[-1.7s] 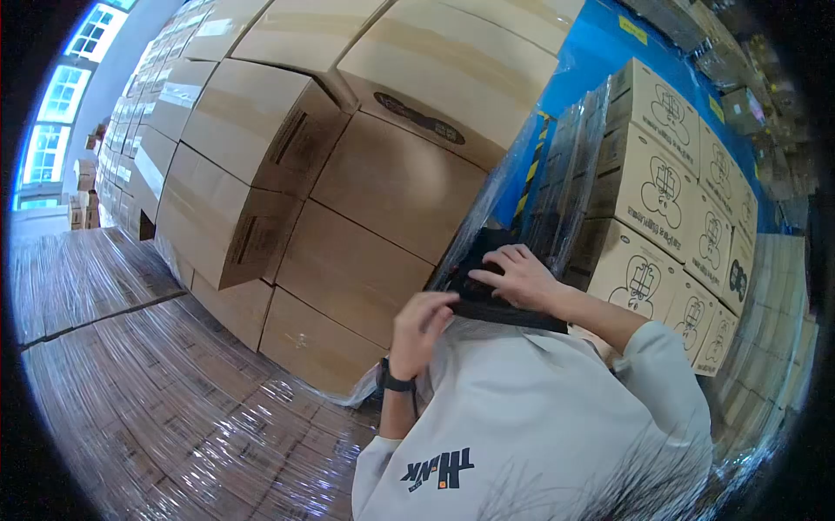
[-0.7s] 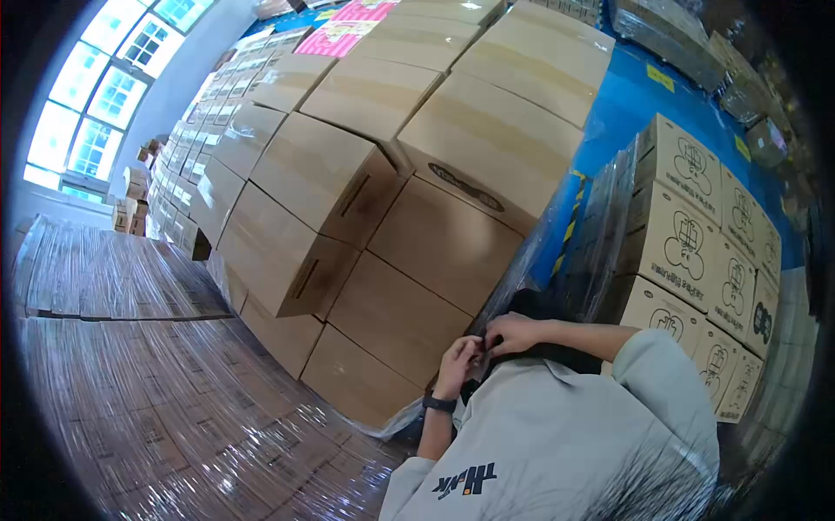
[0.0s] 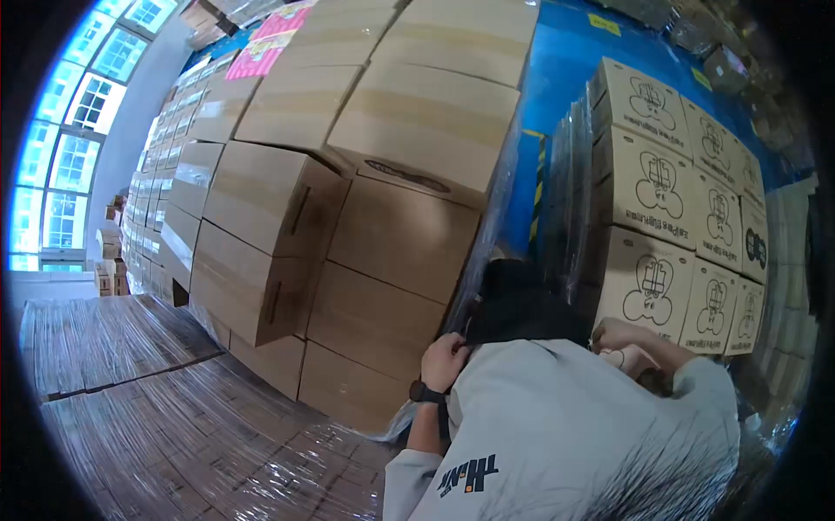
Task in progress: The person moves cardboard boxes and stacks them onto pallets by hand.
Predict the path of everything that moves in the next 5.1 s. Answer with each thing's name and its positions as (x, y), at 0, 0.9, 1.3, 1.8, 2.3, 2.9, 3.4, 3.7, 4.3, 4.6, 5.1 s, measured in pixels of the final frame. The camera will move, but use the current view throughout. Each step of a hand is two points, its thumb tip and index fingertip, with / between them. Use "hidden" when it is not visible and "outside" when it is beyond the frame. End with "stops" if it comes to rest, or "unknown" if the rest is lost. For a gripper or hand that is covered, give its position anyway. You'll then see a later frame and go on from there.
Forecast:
large taped brown cardboard box: (424, 128) (421, 137) (414, 187) (327, 337) (316, 316) (316, 316) (316, 316) (316, 316) (316, 316) (325, 339) (330, 334)
large taped brown cardboard box: (459, 36) (459, 36) (459, 36) (459, 36) (459, 36) (450, 54) (441, 99) (383, 203) (354, 199) (354, 208) (357, 214)
left hand: (466, 348)/(462, 343) (411, 165)/(379, 170) (429, 254)/(387, 251) (357, 408)/(353, 399) (328, 305)/(297, 308) (438, 124)/(404, 122) (455, 170)/(414, 168) (446, 270)/(398, 273) (442, 262)/(380, 254) (323, 366)/(309, 389) (320, 365)/(307, 378)
right hand: (596, 351)/(596, 348) (498, 124)/(501, 109) (524, 196)/(485, 150) (409, 302)/(368, 289) (491, 22)/(495, 6) (468, 25)/(478, 17) (499, 94)/(492, 81) (426, 184)/(403, 162) (391, 189)/(369, 166) (403, 191)/(378, 171) (406, 188)/(382, 173)

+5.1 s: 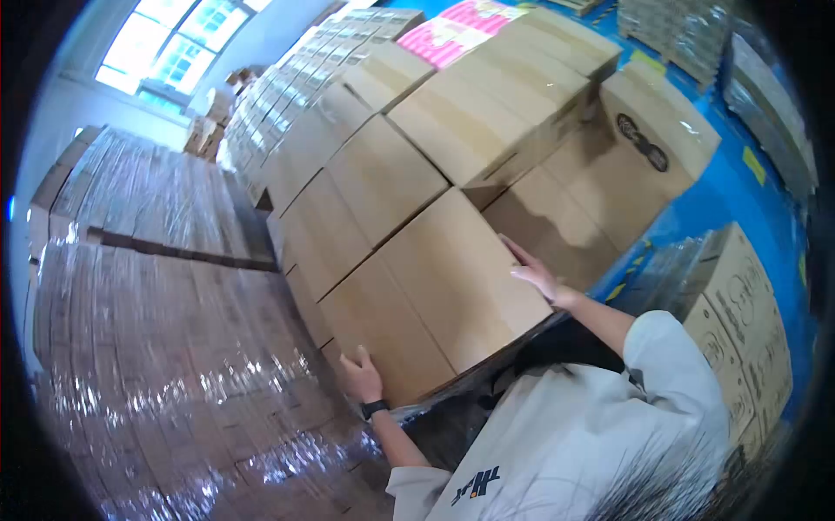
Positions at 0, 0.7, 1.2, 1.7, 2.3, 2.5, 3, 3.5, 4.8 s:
large taped brown cardboard box: (463, 277) (484, 258) stops
large taped brown cardboard box: (660, 124) (658, 123) (642, 173) (555, 211) stops
large taped brown cardboard box: (569, 43) (569, 43) (569, 43) (569, 43) (571, 44) (584, 51) (634, 67) (642, 159) (614, 156)
left hand: (362, 350)/(344, 351) (634, 207)/(611, 184) (636, 230)/(608, 207) (563, 297)/(558, 273) (628, 162)/(609, 141) (617, 93)/(584, 86) (647, 99)/(614, 80) (666, 200)/(638, 169) (660, 232)/(648, 182)
right hand: (512, 273)/(501, 242) (692, 126)/(689, 121) (669, 174)/(658, 140) (597, 151)/(586, 128) (616, 50)/(611, 55) (639, 78)/(634, 75) (670, 89)/(657, 88) (681, 167)/(663, 153) (780, 226)/(759, 230)

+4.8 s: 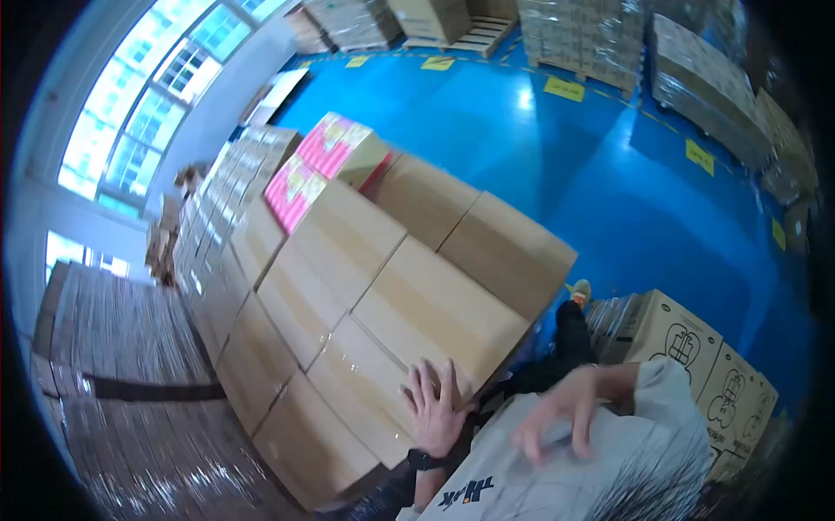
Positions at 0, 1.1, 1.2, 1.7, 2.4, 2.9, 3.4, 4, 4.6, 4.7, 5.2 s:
left hand: (473, 405)/(449, 364) (541, 215)/(507, 204) (541, 215)/(508, 206) (406, 150)/(387, 160) (343, 158)/(345, 163) (313, 117)/(306, 129) (297, 108)/(292, 116) (255, 123)/(241, 135) (261, 122)/(264, 128) (259, 124)/(264, 128) (256, 127)/(264, 133)
right hand: (593, 456)/(552, 454) (579, 157)/(579, 159) (587, 179)/(590, 183) (500, 112)/(511, 116) (319, 118)/(311, 134) (319, 120)/(318, 130) (316, 87)/(316, 91) (248, 129)/(245, 131) (250, 130)/(250, 144) stops

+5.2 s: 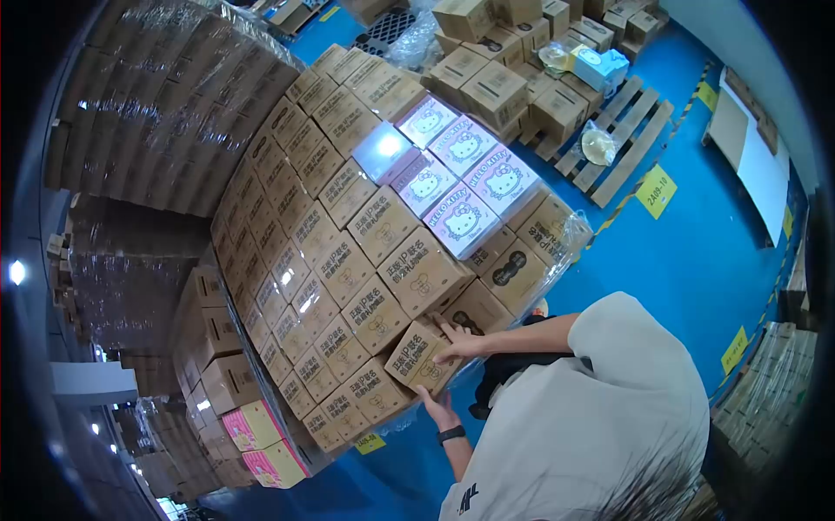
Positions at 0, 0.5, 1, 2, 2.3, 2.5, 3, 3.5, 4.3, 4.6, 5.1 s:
small brown carton with Chinese print: (424, 358) (514, 289) (545, 231) (545, 230) (545, 230) (545, 230) (545, 230) (545, 230) (551, 227) stops
small brown carton with Chinese print: (378, 391) (378, 391) (378, 391) (380, 386) (381, 386) (388, 387) (463, 339) (505, 298) (507, 276) stops
left hand: (417, 390)/(425, 381) (511, 335)/(508, 329) (533, 274)/(535, 266) (377, 423)/(384, 416) (374, 420)/(390, 406) (378, 421)/(391, 409) (447, 377)/(434, 354) (487, 311)/(475, 295) (469, 280)/(487, 280) (477, 308)/(501, 297) (368, 404)/(358, 391)
right hand: (437, 364)/(441, 322) (540, 295)/(528, 247) (565, 225)/(560, 196) (385, 368)/(391, 360) (385, 384)/(396, 360) (394, 382)/(406, 353) (483, 329)/(479, 307) (548, 252)/(548, 221) (567, 213)/(557, 201) (591, 213)/(577, 205) (604, 239)/(613, 223)

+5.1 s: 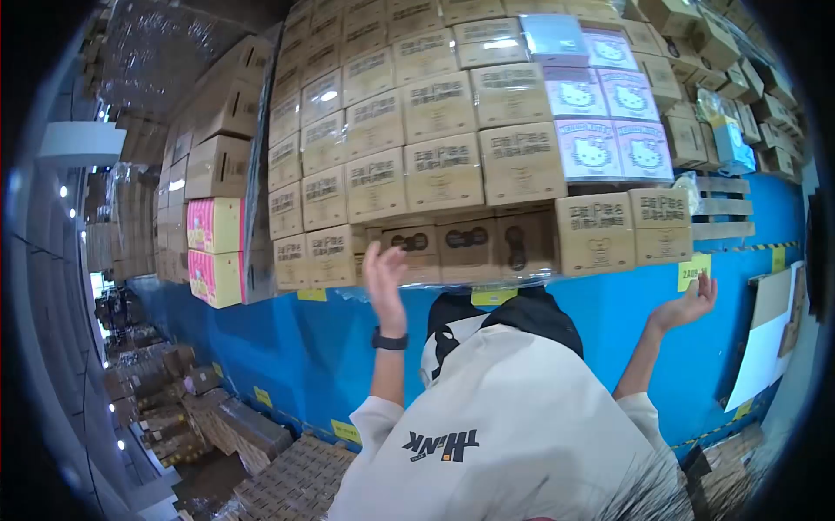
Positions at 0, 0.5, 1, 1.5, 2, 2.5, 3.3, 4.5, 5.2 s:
small brown carton with Chinese print: (333, 257) (335, 256) (338, 258) (337, 260) (342, 265) (412, 267) (524, 248) (517, 248) (517, 248)
small brown carton with Chinese print: (291, 262) (301, 259) (302, 262) (304, 261) (308, 258) (301, 261) (301, 261) (299, 261) (396, 260)
left hand: (385, 267)/(377, 245) (271, 264)/(280, 258) (278, 261)/(292, 256) (281, 262)/(294, 258) (270, 284)/(282, 272) (363, 272)/(379, 264) (497, 236)/(498, 234) (282, 258)/(295, 253) (371, 265)/(386, 248)
right hand: (698, 279)/(709, 274) (365, 249)/(385, 240) (352, 251)/(370, 238) (342, 263)/(373, 232) (353, 266)/(372, 236) (430, 278)/(451, 243) (531, 279)/(541, 267) (297, 276)/(329, 249) (402, 275)/(425, 250)

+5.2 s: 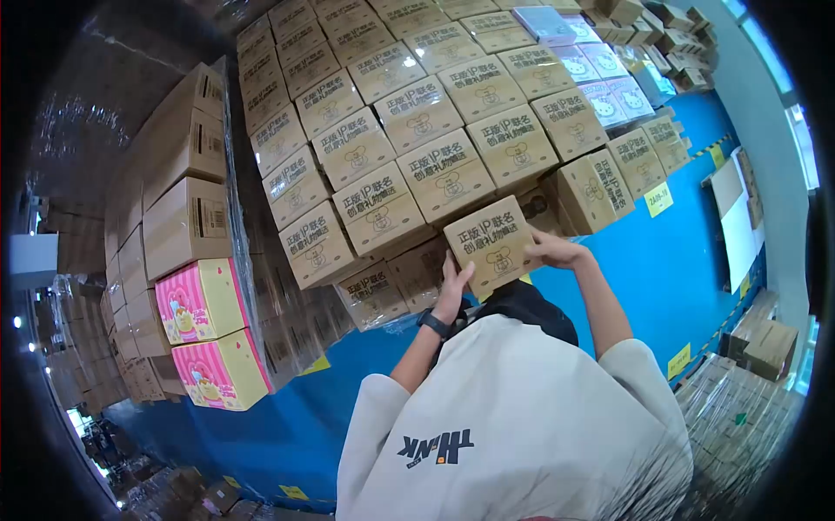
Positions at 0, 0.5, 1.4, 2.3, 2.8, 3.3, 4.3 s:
small brown carton with Chinese print: (493, 245) (471, 253) (350, 304) stops
left hand: (466, 262)/(461, 245) (451, 267)/(454, 253) (329, 320)/(338, 309) (331, 337)/(352, 319) (345, 341)/(380, 321) (393, 330)/(420, 320) (558, 195)/(545, 191)
right hand: (523, 249)/(511, 227) (501, 256)/(495, 223) (398, 311)/(401, 281) (599, 204)/(594, 206) (598, 206)/(594, 207) (604, 209)/(593, 207) (597, 222)/(606, 213)

